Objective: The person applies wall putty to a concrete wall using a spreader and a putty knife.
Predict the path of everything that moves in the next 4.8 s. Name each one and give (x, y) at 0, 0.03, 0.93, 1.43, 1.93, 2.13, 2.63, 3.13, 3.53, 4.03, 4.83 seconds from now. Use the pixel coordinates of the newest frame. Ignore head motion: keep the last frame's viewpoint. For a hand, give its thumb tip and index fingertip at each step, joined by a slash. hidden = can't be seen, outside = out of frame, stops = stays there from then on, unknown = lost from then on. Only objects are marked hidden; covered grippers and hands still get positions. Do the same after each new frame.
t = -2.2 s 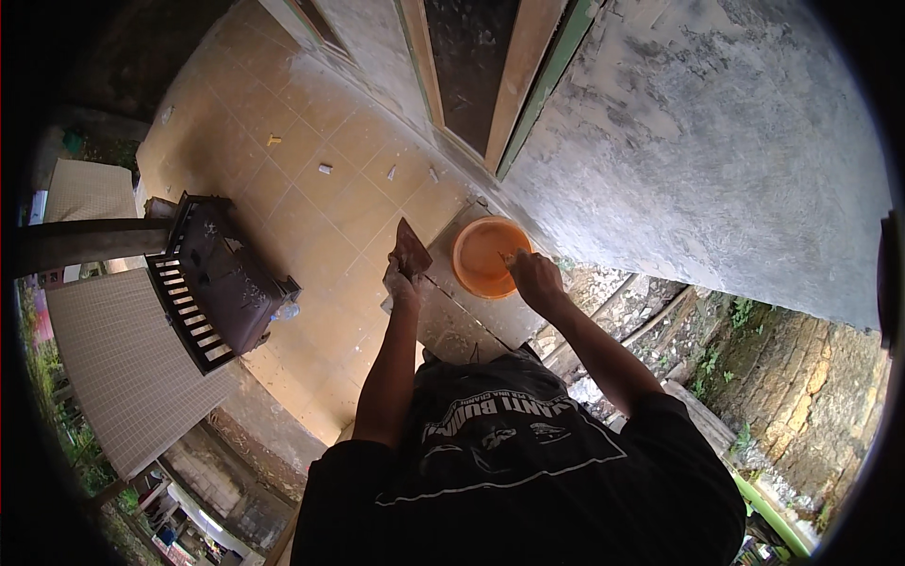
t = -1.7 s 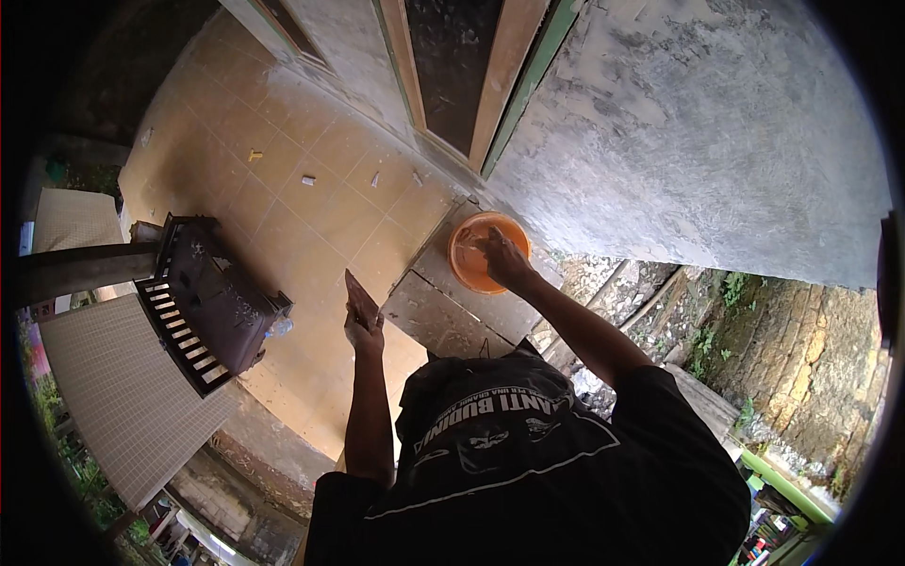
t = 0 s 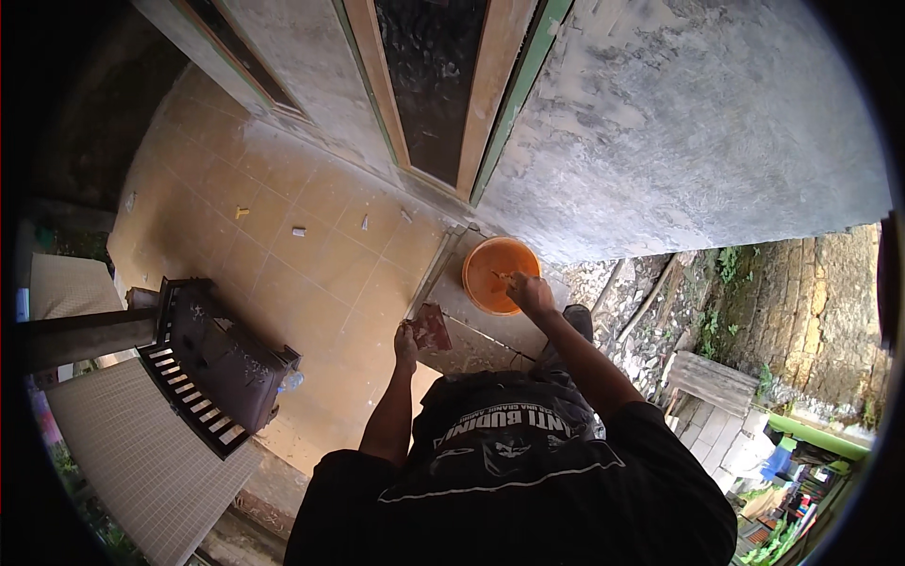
red plastic spreader: (430, 328) (430, 329) (429, 331) (423, 336) (403, 304) (407, 296) (439, 284) (457, 288) (441, 286) (451, 286) (467, 281)
metal putty knife: (506, 279) (504, 277) (508, 282) (492, 279) (494, 285) (507, 277) (513, 286) (519, 298) (515, 298) (516, 294) (542, 293)
left hand: (406, 322)/(414, 319) (406, 323)/(414, 319) (407, 324)/(414, 322) (401, 324)/(409, 323) (385, 306)/(390, 303) (388, 296)/(394, 293) (421, 284)/(424, 279) (438, 280)/(440, 274) (423, 280)/(427, 274) (430, 279)/(435, 272) (452, 267)/(456, 260)
right hand: (506, 284)/(513, 278) (505, 284)/(512, 278) (507, 286)/(513, 278) (493, 287)/(496, 279) (491, 280)/(500, 279) (506, 277)/(516, 278) (527, 307)/(523, 314) (525, 315)/(525, 317) (520, 311)/(520, 326) (523, 315)/(518, 328) (555, 321)/(552, 312)

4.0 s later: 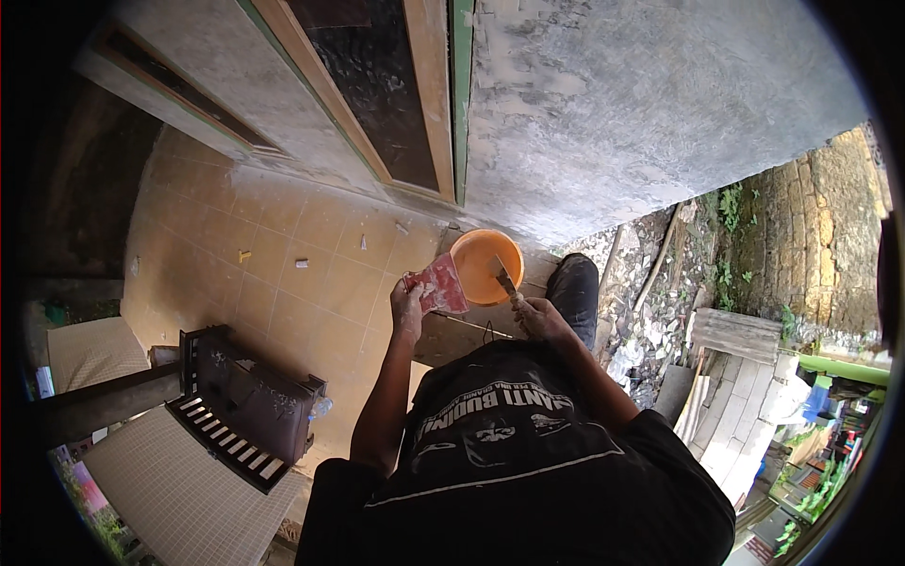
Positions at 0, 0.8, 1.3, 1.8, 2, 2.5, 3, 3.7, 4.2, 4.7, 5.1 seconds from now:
red plastic spreader: (441, 286) (452, 278) (446, 259) (470, 262) (463, 265) (435, 248) (479, 273) (441, 166) outside hidden hidden
metal putty knife: (506, 283) (528, 277) (526, 283) (521, 266) (520, 248) (537, 264) (540, 256) (649, 168) (812, 66) (834, 110) (829, 120)
left hand: (420, 283)/(423, 276) (435, 268)/(438, 260) (427, 258)/(429, 247) (454, 274)/(458, 255) (445, 273)/(446, 258) (416, 258)/(419, 234) (458, 280)/(462, 263) (411, 179)/(413, 149) outside unknown
right hand: (517, 302)/(516, 315) (545, 302)/(542, 294) (558, 299)/(542, 314) (556, 284)/(541, 308) (553, 280)/(538, 295) (573, 297)/(560, 302) (566, 291)/(559, 281) (643, 213)/(647, 206) (784, 74)/(788, 64) (802, 92)/(790, 95) (791, 94)/(790, 89)

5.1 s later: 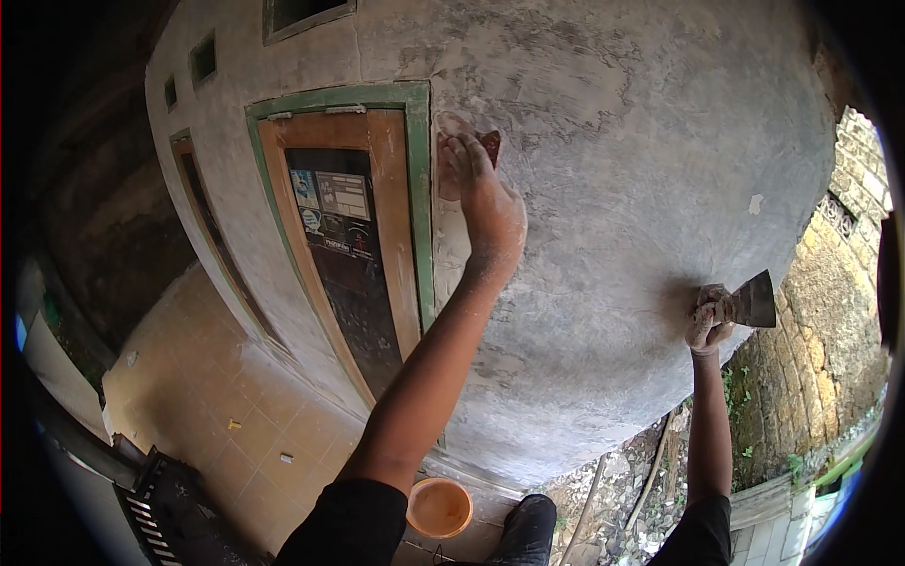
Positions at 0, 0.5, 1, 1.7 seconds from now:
red plastic spreader: (475, 151) (458, 147) (438, 187) (444, 182)
left hand: (490, 179)/(467, 137) (468, 186)/(455, 148) (462, 226)/(439, 181) (468, 219)/(439, 177)

